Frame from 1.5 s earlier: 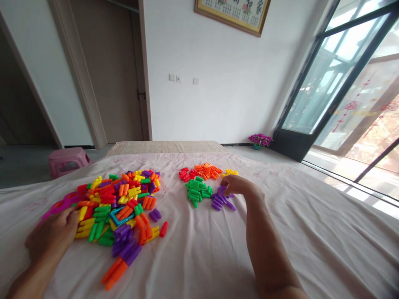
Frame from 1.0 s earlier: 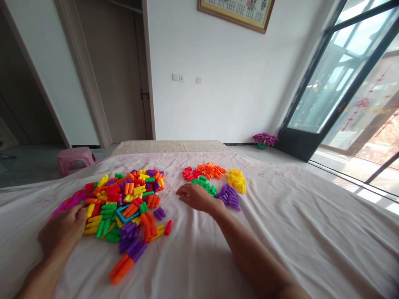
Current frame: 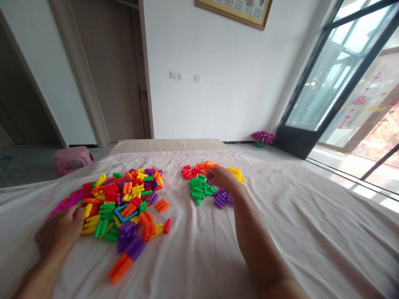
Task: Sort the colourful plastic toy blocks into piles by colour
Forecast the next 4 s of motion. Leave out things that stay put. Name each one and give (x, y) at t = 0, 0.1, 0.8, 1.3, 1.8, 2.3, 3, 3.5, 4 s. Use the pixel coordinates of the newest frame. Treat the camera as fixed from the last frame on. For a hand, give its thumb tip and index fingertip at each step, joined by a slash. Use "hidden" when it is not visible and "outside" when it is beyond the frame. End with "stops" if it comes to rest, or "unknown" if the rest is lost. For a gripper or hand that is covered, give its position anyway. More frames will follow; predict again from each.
purple toy block: (211, 176) (220, 183) hidden hidden hidden hidden hidden hidden hidden
orange toy block: (161, 205) (161, 205) (161, 206) (180, 184) (200, 166) hidden hidden hidden hidden
orange toy block: (149, 230) (149, 230) (149, 230) (149, 230) (149, 230) (149, 230) (182, 179) hidden hidden
orange toy block: (145, 218) (145, 218) (145, 218) (145, 218) (145, 218) (143, 224) (160, 207) stops
left hand: (81, 205)/(79, 205) (82, 205)/(79, 205) (81, 206)/(79, 206) (81, 206)/(79, 206) (81, 207)/(79, 206) (81, 206)/(82, 209) (98, 204)/(95, 192) (102, 179)/(102, 174) (114, 182)/(119, 177)
right hand: (210, 181)/(207, 179) (223, 186)/(217, 183) (164, 209)/(158, 203) (177, 190)/(177, 180) (202, 167)/(200, 164) (144, 244)/(142, 219) (178, 187)/(179, 179) (191, 180)/(190, 171) (167, 201)/(165, 186)

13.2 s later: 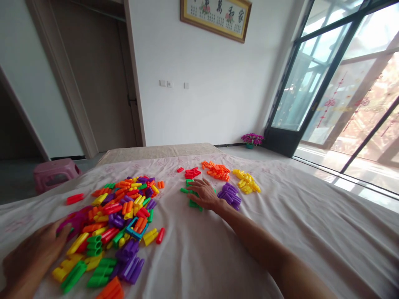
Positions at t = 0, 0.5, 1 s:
right hand: (189, 195)/(187, 188) (199, 186)/(197, 181) (197, 192)/(193, 186)

